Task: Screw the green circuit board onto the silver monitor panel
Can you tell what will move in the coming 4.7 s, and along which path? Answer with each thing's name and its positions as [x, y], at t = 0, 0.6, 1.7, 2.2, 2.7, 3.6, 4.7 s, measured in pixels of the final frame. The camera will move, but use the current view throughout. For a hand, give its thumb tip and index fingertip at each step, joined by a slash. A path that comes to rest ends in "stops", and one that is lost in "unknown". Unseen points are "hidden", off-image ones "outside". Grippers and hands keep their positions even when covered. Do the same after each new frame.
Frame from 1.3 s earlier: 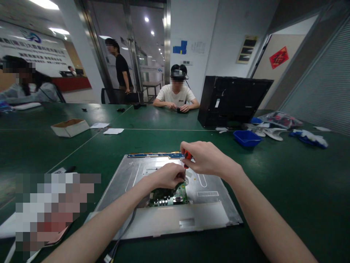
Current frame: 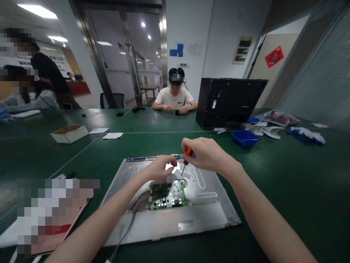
orange and black screwdriver: [186, 159] [195, 156] [195, 156] [203, 159] [204, 169] [203, 171] [205, 163]
left hand: [172, 169]/[177, 168] [158, 170]/[158, 169] [184, 201]/[189, 204] [186, 202]/[189, 206] [184, 211]/[188, 208] [184, 207]/[189, 207] [184, 203]/[186, 206]
right hand: [185, 156]/[187, 152] [191, 154]/[195, 148] [193, 154]/[196, 148] [203, 150]/[206, 151] [208, 157]/[209, 157] [206, 159]/[208, 158] [220, 153]/[212, 156]

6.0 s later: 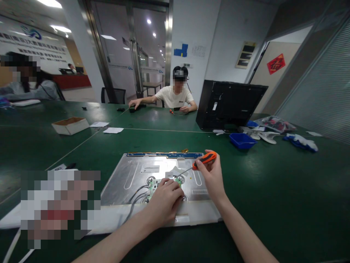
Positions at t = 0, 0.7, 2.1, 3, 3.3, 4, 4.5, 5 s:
orange and black screwdriver: [198, 164] [195, 176] [190, 181] stops
right hand: [199, 161]/[205, 152] [193, 178]/[202, 158] [186, 184]/[193, 164] [186, 184]/[193, 165] [185, 184]/[191, 165] stops

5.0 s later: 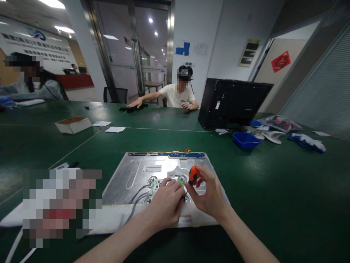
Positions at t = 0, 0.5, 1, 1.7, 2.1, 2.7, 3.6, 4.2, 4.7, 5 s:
right hand: [189, 185]/[195, 167] [190, 185]/[197, 166] [193, 184]/[197, 166] [180, 173]/[190, 172] [188, 174]/[189, 169] [187, 178]/[188, 171] [193, 179]/[189, 173] [191, 178]/[189, 174] [191, 178]/[189, 171] [188, 176]/[188, 172]

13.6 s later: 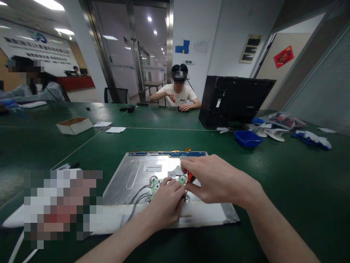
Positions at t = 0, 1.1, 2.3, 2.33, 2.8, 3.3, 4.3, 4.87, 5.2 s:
right hand: [189, 183]/[190, 178] [187, 179]/[190, 176] [190, 178]/[188, 175] [190, 179]/[187, 176] [184, 177]/[190, 177] [181, 179]/[189, 178] [184, 179]/[187, 174] [189, 180]/[185, 175] [183, 179]/[187, 174]

